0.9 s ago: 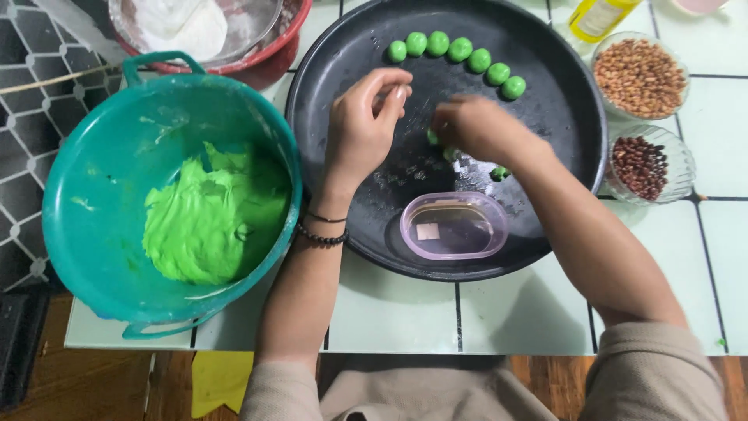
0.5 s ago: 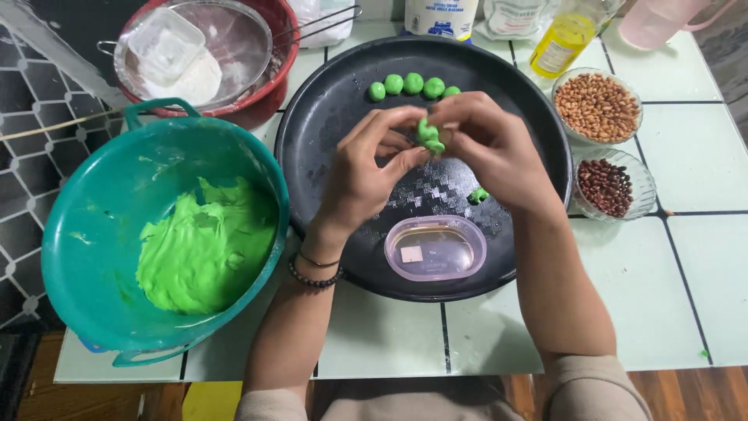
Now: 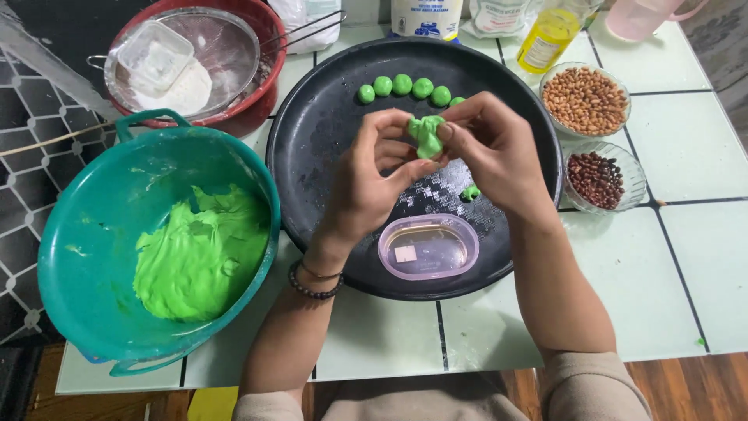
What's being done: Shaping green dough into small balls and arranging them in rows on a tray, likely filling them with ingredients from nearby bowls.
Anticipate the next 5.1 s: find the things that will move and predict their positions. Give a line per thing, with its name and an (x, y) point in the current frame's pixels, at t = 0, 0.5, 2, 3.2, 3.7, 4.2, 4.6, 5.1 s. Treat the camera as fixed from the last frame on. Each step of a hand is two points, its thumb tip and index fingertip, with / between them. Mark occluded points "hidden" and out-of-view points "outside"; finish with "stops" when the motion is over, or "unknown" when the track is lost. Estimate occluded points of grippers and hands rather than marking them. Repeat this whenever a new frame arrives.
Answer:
piece of green dough: (425, 136) (430, 145) (423, 145) (407, 146) (413, 158) (406, 145) (412, 159) (414, 156)
left hand: (432, 161)/(408, 115) (404, 139)/(409, 112) (412, 153)/(412, 134) (414, 153)/(406, 143) (419, 167)/(410, 122) (404, 144)/(401, 136) (419, 160)/(413, 142) (413, 163)/(405, 141)
right hand: (442, 128)/(438, 114) (437, 139)/(434, 117) (441, 132)/(437, 114) (426, 152)/(427, 127) (427, 151)/(424, 99) (419, 141)/(414, 126) (427, 136)/(420, 129) (428, 138)/(419, 129)

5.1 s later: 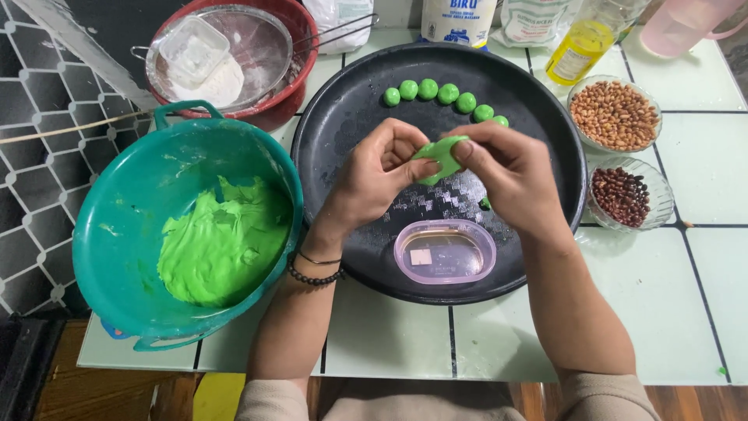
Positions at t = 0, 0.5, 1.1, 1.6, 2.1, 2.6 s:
piece of green dough: (439, 158) (433, 161) (437, 151) (435, 157) (435, 159) (413, 122)
left hand: (438, 165)/(431, 143) (429, 149)/(431, 148) (439, 160)/(435, 134) (431, 168)/(428, 128) (436, 161)/(433, 143) (413, 136)/(416, 118)
right hand: (455, 141)/(446, 132) (453, 146)/(445, 134) (452, 144)/(446, 122) (448, 162)/(445, 122) (452, 149)/(449, 139) (416, 197)/(404, 166)

